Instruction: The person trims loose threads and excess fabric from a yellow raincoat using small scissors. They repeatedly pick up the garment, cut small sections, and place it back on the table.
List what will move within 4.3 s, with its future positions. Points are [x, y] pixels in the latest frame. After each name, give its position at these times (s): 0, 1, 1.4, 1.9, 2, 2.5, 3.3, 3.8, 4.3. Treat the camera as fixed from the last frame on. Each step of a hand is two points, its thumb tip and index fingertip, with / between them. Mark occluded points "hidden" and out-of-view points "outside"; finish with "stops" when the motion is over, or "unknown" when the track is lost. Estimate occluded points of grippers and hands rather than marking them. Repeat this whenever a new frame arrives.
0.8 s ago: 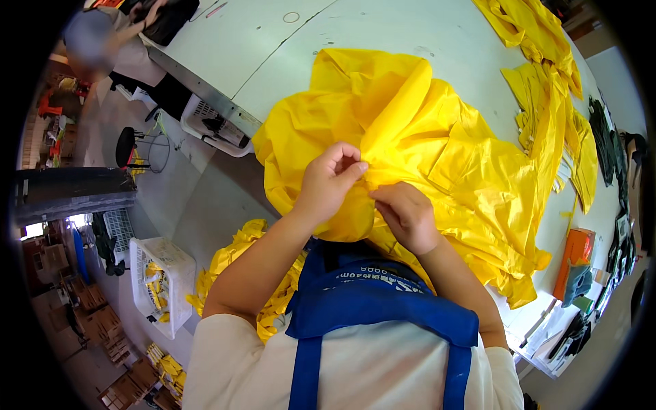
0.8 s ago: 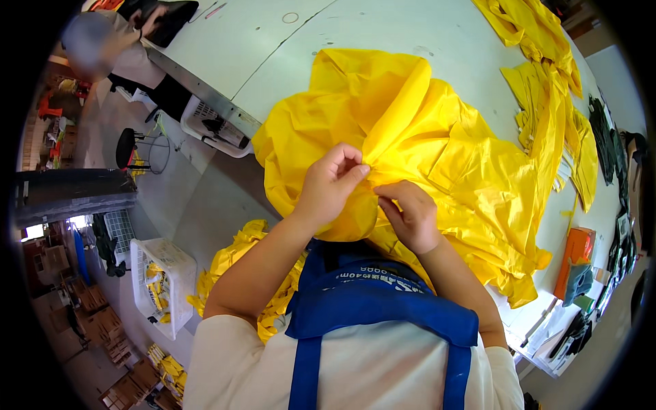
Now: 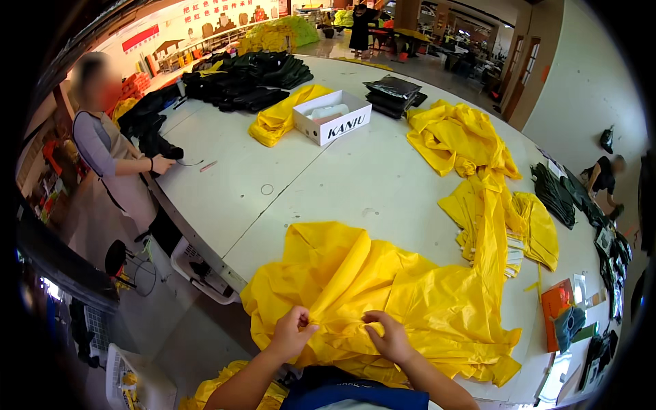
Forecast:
yellow raincoat: [390, 302] [443, 309] [481, 317] [489, 317] [487, 317] [492, 315] [498, 313] stops
left hand: [318, 325]/[308, 318] [480, 356]/[491, 341] [485, 360]/[495, 360] [496, 358]/[502, 354] [495, 353]/[499, 353] [496, 350]/[502, 351] [501, 354]/[505, 349] [503, 354]/[507, 350] [502, 355]/[504, 354]
right hand: [367, 327]/[369, 315] [494, 366]/[494, 363] [504, 369]/[504, 368] [505, 362]/[505, 360] [500, 363]/[504, 360] [506, 358]/[506, 354] [508, 360]/[513, 352] [506, 363]/[513, 354] [500, 370]/[508, 367]

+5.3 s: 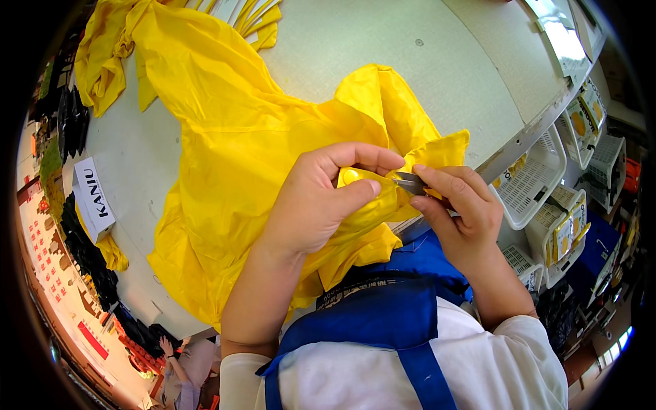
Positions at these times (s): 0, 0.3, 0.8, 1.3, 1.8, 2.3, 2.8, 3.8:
yellow raincoat: [249, 169] [248, 168] [251, 174] [259, 193] [253, 219] [202, 249] [136, 200] hidden
small thread scissors: [425, 189] [444, 183] [460, 108] [465, 110] stops
left hand: [380, 192]/[395, 164] [379, 192]/[393, 163] [380, 198]/[383, 166] [343, 249]/[328, 219] [276, 290]/[246, 282] [136, 312]/[131, 306] [251, 296]/[201, 277] unknown
right hand: [414, 202]/[422, 172] [429, 192]/[440, 162] [462, 118]/[459, 98] [437, 155]/[443, 99] [402, 159]/[419, 80] [266, 196]/[223, 95] unknown

